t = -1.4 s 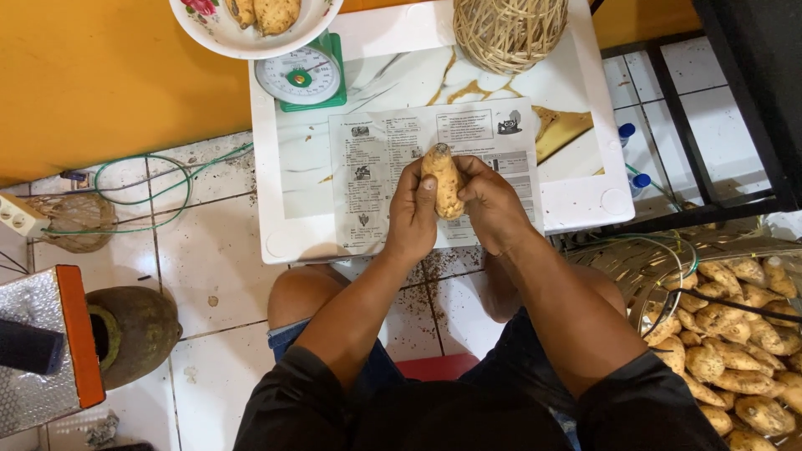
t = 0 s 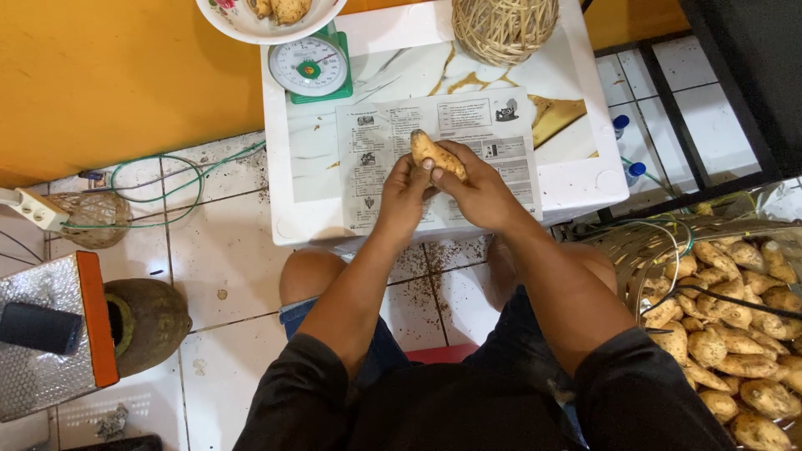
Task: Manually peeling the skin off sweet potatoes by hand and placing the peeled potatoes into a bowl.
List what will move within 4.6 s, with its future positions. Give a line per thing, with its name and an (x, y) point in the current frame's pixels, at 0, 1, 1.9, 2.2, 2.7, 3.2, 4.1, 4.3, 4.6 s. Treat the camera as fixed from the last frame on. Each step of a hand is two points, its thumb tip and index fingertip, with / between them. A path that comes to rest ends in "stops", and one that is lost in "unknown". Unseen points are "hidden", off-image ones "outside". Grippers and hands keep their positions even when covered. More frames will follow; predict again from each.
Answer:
tan sweet potato: (437, 155) (450, 207) (457, 186) (445, 178) (447, 173) (442, 169) (438, 173) (439, 172) (445, 174)
left hand: (428, 161)/(431, 156) (449, 200)/(437, 194) (445, 183)/(451, 166) (428, 172)/(443, 162) (428, 166)/(442, 167) (423, 167)/(432, 164) (417, 169)/(428, 168) (417, 166)/(426, 167) (423, 169)/(434, 167)
right hand: (432, 174)/(435, 145) (459, 161)/(449, 156) (476, 167)/(478, 128) (508, 169)/(507, 172) (461, 204)/(457, 157) (453, 203)/(450, 158) (455, 193)/(442, 163) stops

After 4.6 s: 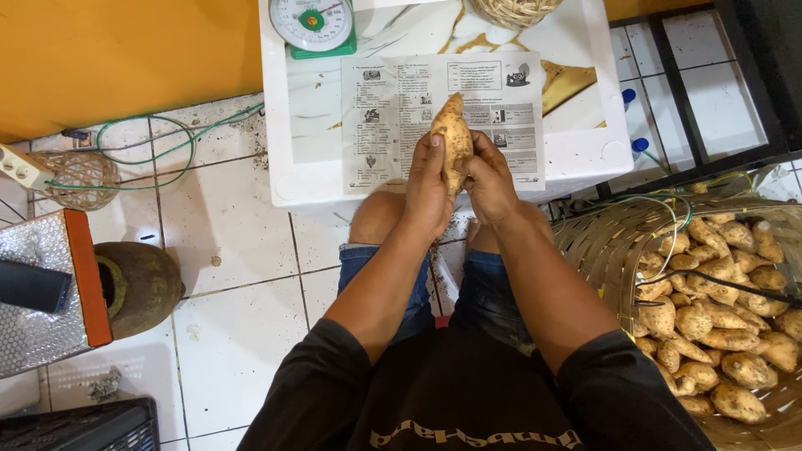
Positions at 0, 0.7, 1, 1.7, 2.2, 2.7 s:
tan sweet potato: (452, 142) (445, 140) (445, 142) (451, 149) (462, 151) (462, 154)
left hand: (431, 135)/(440, 134) (425, 135)/(435, 132) (421, 133)/(435, 133) (422, 130)/(450, 147) (449, 143)/(462, 148) (444, 143)/(458, 152)
right hand: (459, 167)/(453, 137) (463, 158)/(451, 134) (458, 169)/(449, 138) (472, 149)/(462, 130) (475, 156)/(459, 131) (475, 162)/(460, 138)

